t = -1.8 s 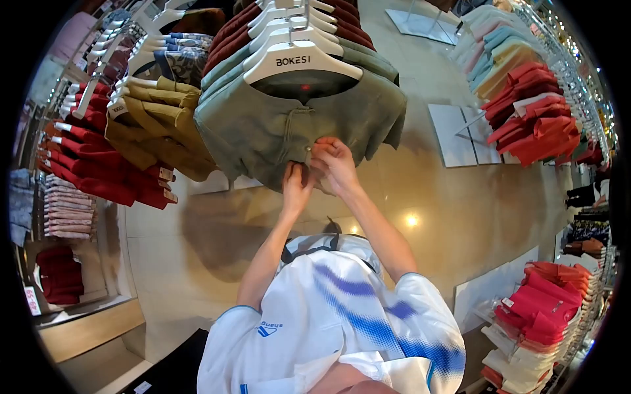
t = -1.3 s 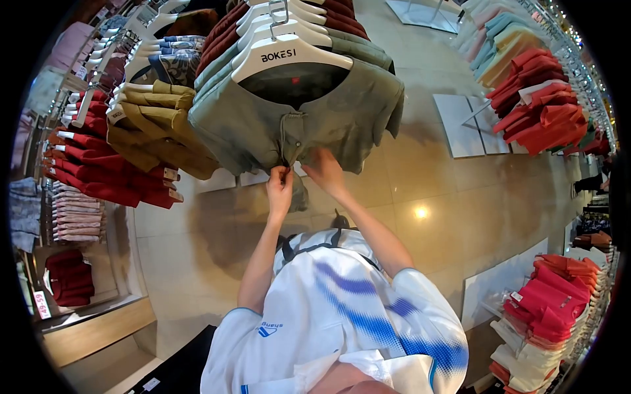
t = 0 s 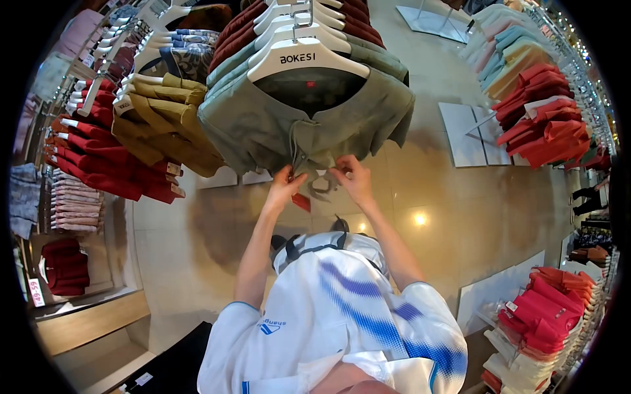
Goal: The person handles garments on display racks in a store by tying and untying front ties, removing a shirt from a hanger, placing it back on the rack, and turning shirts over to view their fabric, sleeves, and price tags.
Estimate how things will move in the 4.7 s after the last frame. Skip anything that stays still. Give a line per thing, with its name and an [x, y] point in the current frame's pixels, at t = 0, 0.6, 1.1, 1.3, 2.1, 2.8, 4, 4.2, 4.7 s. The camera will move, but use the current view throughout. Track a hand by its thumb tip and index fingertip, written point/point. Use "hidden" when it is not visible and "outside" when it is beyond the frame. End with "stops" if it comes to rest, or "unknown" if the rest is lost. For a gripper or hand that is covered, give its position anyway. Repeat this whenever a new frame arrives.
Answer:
sage green blouse on white hanger: [306, 122] [309, 132] [303, 122] [301, 123] [302, 119] [292, 120] stops
left hand: [306, 175]/[301, 177] [309, 194]/[308, 192] [296, 189]/[291, 194] [292, 190]/[289, 194] [288, 184]/[283, 188] [281, 185]/[281, 181] [280, 176]/[279, 171] [280, 178]/[278, 172] [280, 176]/[288, 177]
right hand: [331, 171]/[341, 161] [328, 191]/[328, 184] [304, 195]/[305, 187] [299, 192]/[300, 186] [290, 188]/[289, 183] [282, 186]/[279, 174] [286, 175]/[283, 167] [287, 176]/[284, 168] [288, 178]/[279, 173]

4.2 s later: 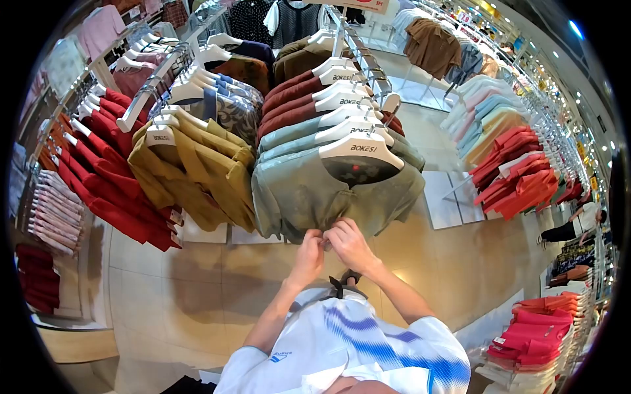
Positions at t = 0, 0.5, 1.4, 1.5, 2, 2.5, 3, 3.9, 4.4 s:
left hand: [321, 244]/[322, 239] [324, 243]/[329, 244] [307, 207]/[308, 211] [306, 212]/[303, 215] [329, 250]/[325, 247] [317, 249]/[316, 252] [317, 251]/[312, 255] [328, 254]/[320, 255] [328, 252]/[322, 257]
right hand: [331, 243]/[331, 237] [339, 246]/[333, 241] [333, 245]/[336, 236] [337, 246]/[339, 238] [337, 249]/[336, 241] [343, 248]/[350, 243] [350, 252]/[354, 250] [343, 253]/[345, 249] [335, 255]/[337, 251]

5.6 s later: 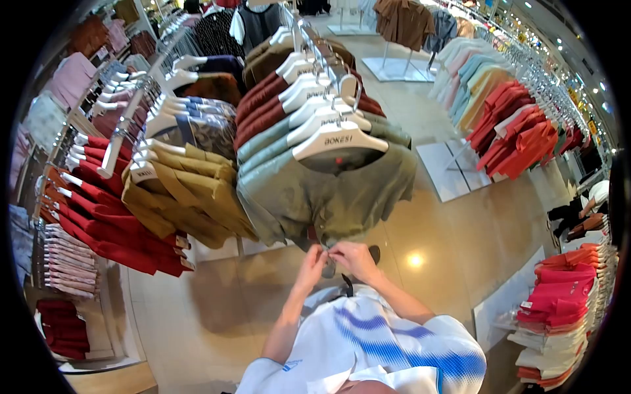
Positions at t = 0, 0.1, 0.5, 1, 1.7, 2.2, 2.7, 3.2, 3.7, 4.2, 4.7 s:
left hand: [327, 252]/[326, 253] [326, 252]/[326, 253] [325, 258]/[325, 255] [326, 258]/[327, 254] [321, 254]/[319, 252] [322, 250]/[319, 248] [321, 246]/[323, 241] [319, 234]/[317, 236] [312, 216]/[312, 219] [330, 253]/[318, 236] [309, 244]/[307, 237]
right hand: [334, 255]/[334, 250] [334, 257]/[335, 252] [329, 258]/[331, 249] [329, 261]/[329, 253] [327, 254]/[328, 248] [327, 248]/[327, 241] [330, 245]/[327, 241] [335, 250]/[343, 235] [331, 245]/[330, 237] [334, 250]/[326, 236] [339, 240]/[339, 233]

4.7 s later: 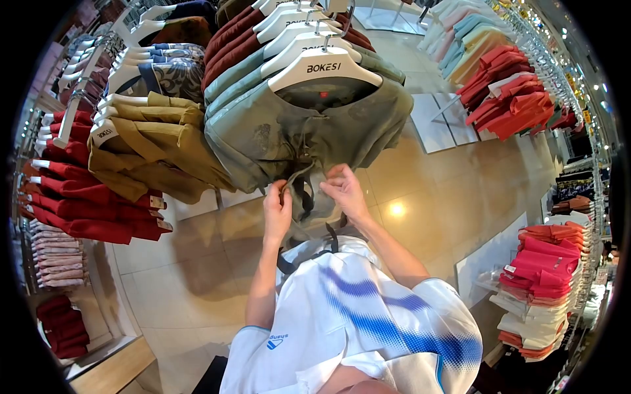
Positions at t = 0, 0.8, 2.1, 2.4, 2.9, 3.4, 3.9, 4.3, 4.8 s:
sage green blouse on white hanger: [310, 130] [308, 130] [337, 126] [339, 126] [341, 128] [344, 127] [335, 127] [325, 133] [337, 128]
left hand: [289, 191]/[287, 184] [289, 188]/[292, 188] [343, 193]/[341, 190] [350, 202]/[353, 196] [355, 201]/[358, 196] [347, 192]/[348, 188] [354, 201]/[356, 196] [350, 200]/[344, 204] [288, 130]/[274, 121]
right hand: [323, 185]/[323, 178] [320, 197]/[321, 187] [358, 193]/[365, 176] [362, 200]/[366, 189] [369, 198]/[372, 188] [377, 186]/[377, 182] [371, 195]/[372, 192] [363, 195]/[363, 189] [386, 91]/[392, 70]

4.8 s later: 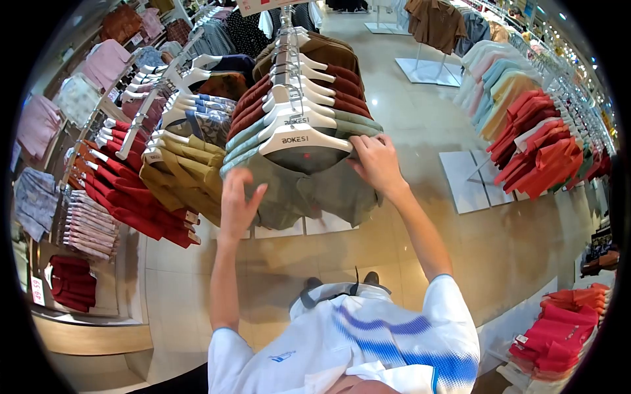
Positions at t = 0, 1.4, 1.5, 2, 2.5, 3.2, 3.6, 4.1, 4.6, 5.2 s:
sage green blouse on white hanger: [306, 187] [297, 284] [297, 281] [290, 265] [295, 245] [314, 278] [307, 286] [302, 276] [282, 214] [306, 171]
sage green blouse on white hanger: hidden [306, 175] [306, 175] [306, 175] [305, 169] [306, 254] [299, 269] [295, 258] [414, 207] [462, 217]
left hand: [263, 186]/[251, 179] [206, 298]/[191, 296] [202, 299]/[189, 299] [220, 268]/[211, 268] [228, 250]/[218, 246] [275, 263]/[268, 264] [270, 276]/[265, 269] [262, 275]/[259, 264] [239, 188]/[227, 174] [276, 131]/[263, 123]
right hand: [354, 156]/[356, 138] [378, 237]/[382, 246] [375, 237]/[380, 243] [349, 138]/[350, 113] [349, 126]/[352, 115] [354, 249]/[352, 232] [341, 260]/[346, 247] [339, 250]/[342, 239] [472, 208]/[475, 193] [508, 220]/[512, 205]

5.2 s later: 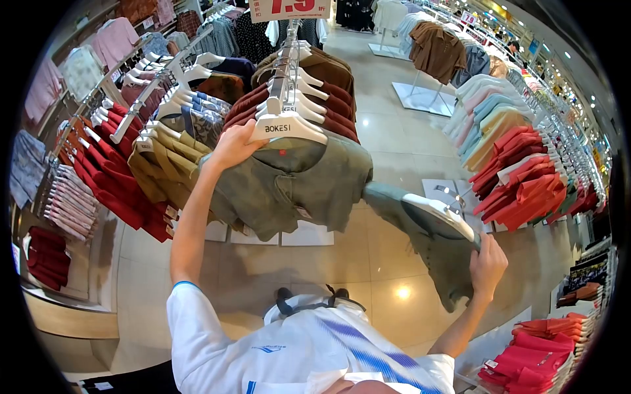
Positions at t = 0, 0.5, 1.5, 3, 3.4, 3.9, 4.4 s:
sage green blouse on white hanger: [434, 241] [363, 219] [305, 192] [294, 209] [296, 241] [291, 250] [205, 255]
left hand: [265, 140]/[253, 130] [268, 141]/[255, 131] [195, 180]/[171, 171] [299, 245]/[304, 242] [320, 285]/[324, 277] [300, 276]/[283, 251] [202, 240]/[177, 221]
right hand: [479, 248]/[484, 234] [421, 205]/[427, 192] [397, 137]/[410, 129] [390, 182]/[397, 170] [377, 210]/[381, 199] [351, 225]/[351, 208] [262, 251]/[259, 237]

